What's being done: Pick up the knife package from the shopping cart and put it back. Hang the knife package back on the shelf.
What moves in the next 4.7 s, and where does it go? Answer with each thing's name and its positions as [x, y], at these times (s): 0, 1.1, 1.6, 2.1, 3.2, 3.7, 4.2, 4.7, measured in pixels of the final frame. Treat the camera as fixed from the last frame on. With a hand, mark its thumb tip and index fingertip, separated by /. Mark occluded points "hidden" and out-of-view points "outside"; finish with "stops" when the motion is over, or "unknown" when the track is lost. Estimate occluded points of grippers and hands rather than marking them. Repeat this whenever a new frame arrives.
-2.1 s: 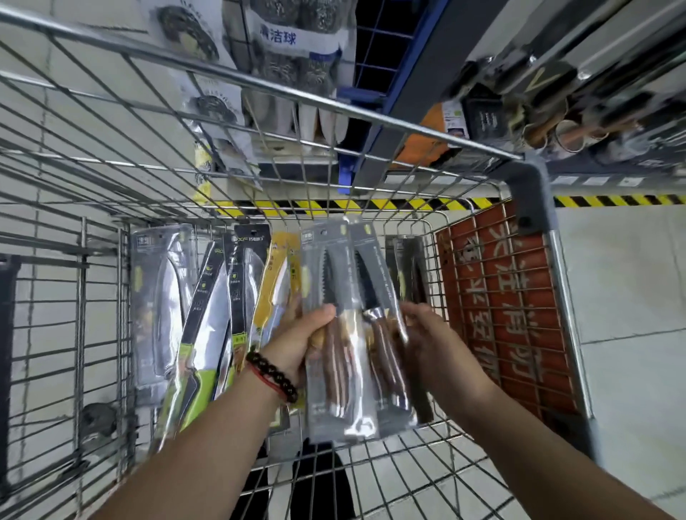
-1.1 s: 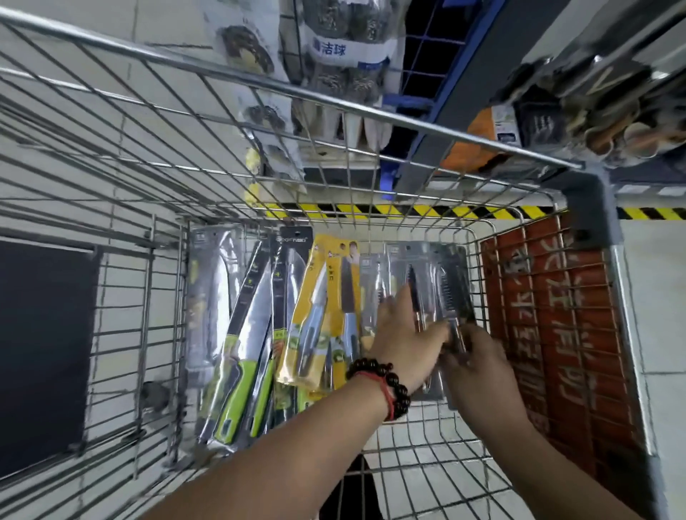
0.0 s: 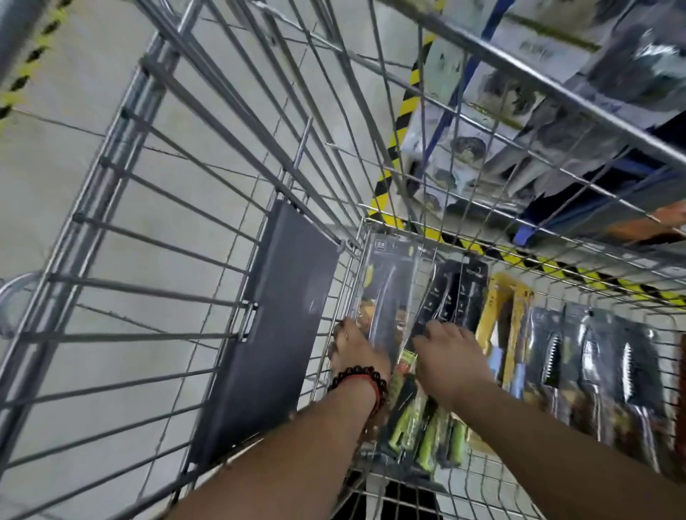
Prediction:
packaged wooden-handled chef knife: [384, 306] [383, 303] [456, 340] [479, 361] [505, 379] [516, 383] [606, 412] outside
packaged wooden-handled chef knife: hidden hidden [388, 311] [377, 322] [377, 318] [376, 335] [371, 383] hidden
left hand: [383, 344]/[348, 316] [380, 353]/[345, 322] [388, 354]/[399, 365] [385, 370]/[353, 361] [355, 435]/[346, 429] [352, 426]/[350, 437] [336, 487]/[332, 506] unknown
right hand: [420, 360]/[416, 344] [379, 299]/[395, 303] [475, 331]/[484, 310] [495, 352]/[508, 345] [513, 371]/[524, 359] [528, 379]/[548, 376] [630, 407]/[678, 411] outside

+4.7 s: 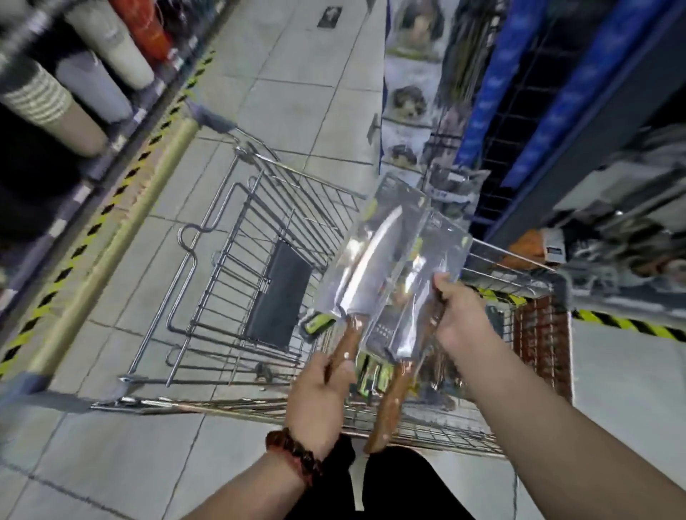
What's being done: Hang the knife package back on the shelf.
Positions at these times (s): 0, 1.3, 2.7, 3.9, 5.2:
packaged wooden-handled chef knife: [418, 306] hidden hidden outside outside
packaged wooden-handled chef knife: [370, 263] outside outside outside outside
left hand: [349, 362]/[347, 376] outside outside outside outside
right hand: [429, 277]/[428, 279] outside outside outside outside

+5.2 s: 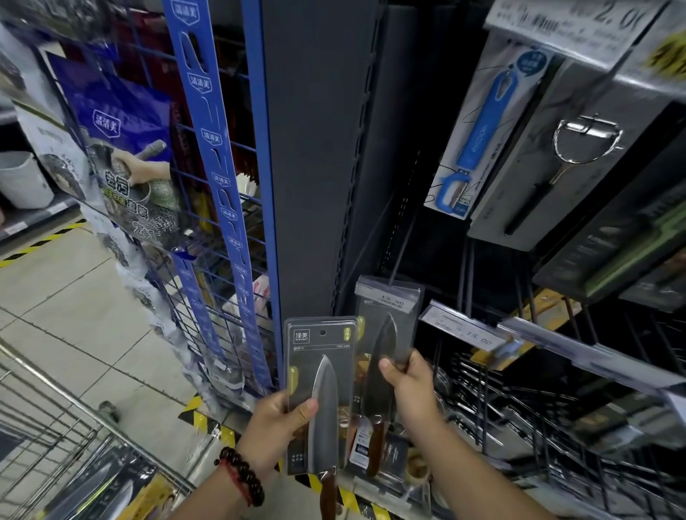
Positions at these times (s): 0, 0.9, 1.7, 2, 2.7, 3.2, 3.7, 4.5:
packaged wooden-handled chef knife: [383, 359] [382, 350] [394, 280] stops
packaged wooden-handled chef knife: [320, 402] [320, 407] [350, 403] [364, 414] [369, 374] [370, 370] [369, 357] [375, 343]
left hand: [322, 398]/[320, 394] [321, 404]/[318, 409] [341, 401]/[339, 406] [351, 387]/[348, 375] [341, 296]/[319, 221] stops
right hand: [380, 364]/[385, 363] [378, 352]/[381, 352] [381, 374]/[368, 369] [377, 389]/[379, 369] [384, 355]/[383, 337] [380, 359]/[380, 343] [381, 334]/[384, 322] [384, 331]/[387, 316]

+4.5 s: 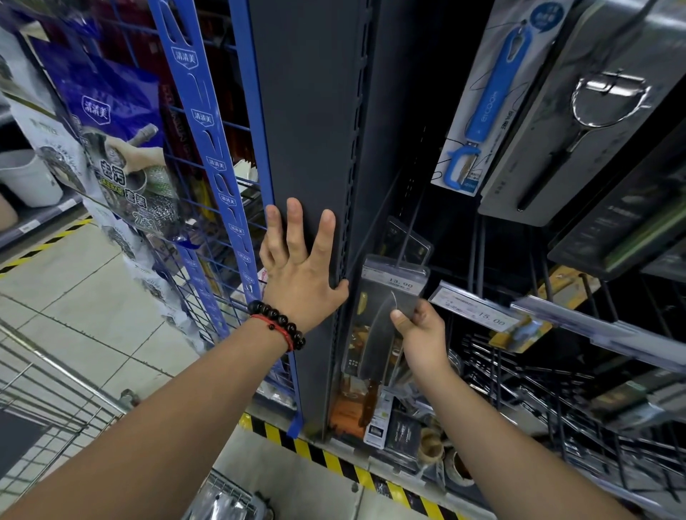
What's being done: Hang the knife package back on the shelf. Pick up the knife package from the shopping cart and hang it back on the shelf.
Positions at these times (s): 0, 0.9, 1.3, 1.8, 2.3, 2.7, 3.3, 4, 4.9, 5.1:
packaged wooden-handled chef knife: [384, 327] [397, 281] [390, 289] stops
black packages of green-handled knives: [94, 495] [94, 495] [94, 495] [94, 495] [94, 495] [94, 495] [94, 495] [94, 495] [81, 513] [77, 511]
left hand: [346, 283]/[319, 203] [343, 281]/[321, 208] [322, 336]/[306, 289] [216, 494]/[217, 477] outside outside outside [44, 511]/[59, 490] [70, 519]/[78, 498] [65, 518]/[69, 491]
right hand: [393, 314]/[395, 300] [412, 282]/[411, 278] [410, 341]/[402, 338] [277, 460]/[274, 465] outside outside outside outside [89, 517]/[112, 507] outside/[123, 509]

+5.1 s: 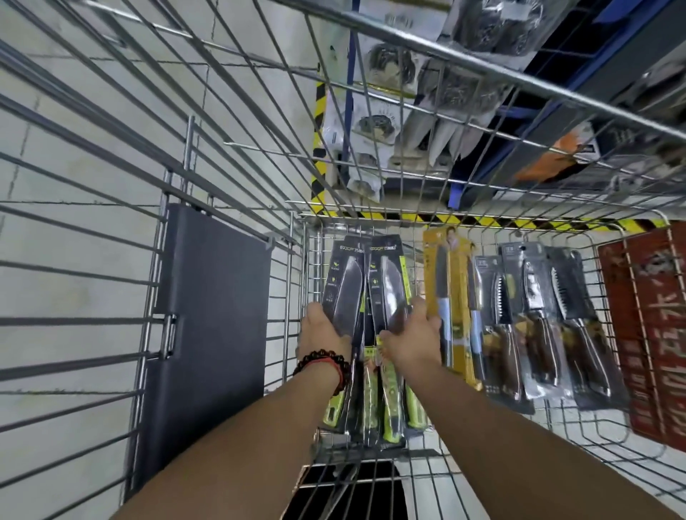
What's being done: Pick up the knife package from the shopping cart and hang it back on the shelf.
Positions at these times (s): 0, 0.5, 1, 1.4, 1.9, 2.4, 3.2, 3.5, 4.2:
black packages of green-handled knives: [343, 327] [345, 328] [394, 323] hidden hidden hidden hidden hidden hidden
black packages of green-handled knives: [392, 330] [416, 325] [483, 338] hidden hidden hidden hidden hidden hidden
left hand: [345, 336]/[324, 312] [336, 317]/[337, 318] [416, 301]/[396, 295] unknown
right hand: [384, 335]/[407, 302] [411, 313]/[424, 310] [487, 328]/[488, 312] unknown

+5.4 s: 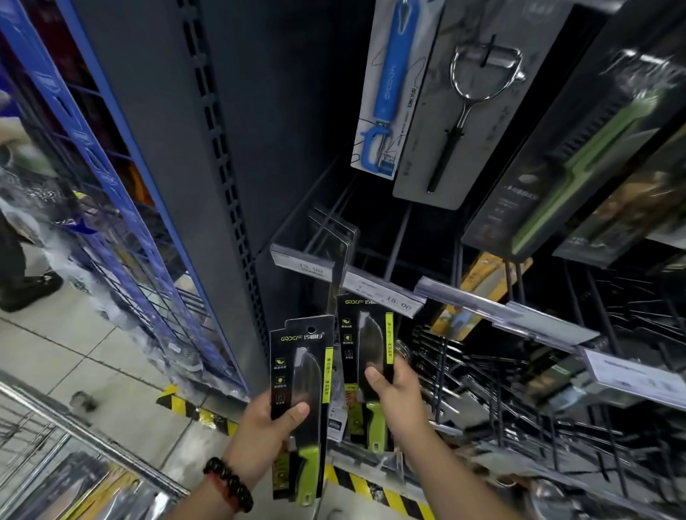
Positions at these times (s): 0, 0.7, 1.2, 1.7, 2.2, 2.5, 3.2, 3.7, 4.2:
black packages of green-handled knives: [303, 407] [304, 406] [325, 403] [344, 396] [358, 385] [361, 356] [360, 351] [369, 328] [380, 294]
black packages of green-handled knives: [368, 370] [377, 338] [388, 293] [381, 278] stops
left hand: [304, 405]/[306, 393] [308, 404]/[308, 394] [325, 404]/[323, 399] [343, 395]/[345, 385] [309, 347]/[288, 317] [266, 278]/[203, 204] [256, 274]/[208, 203] stops
right hand: [367, 368]/[367, 366] [373, 339]/[371, 336] [387, 305]/[386, 301] [384, 344]/[379, 341] [367, 354]/[375, 359] [371, 331]/[384, 344] [374, 320]/[380, 335] [378, 301]/[376, 294] [402, 282]/[397, 285]

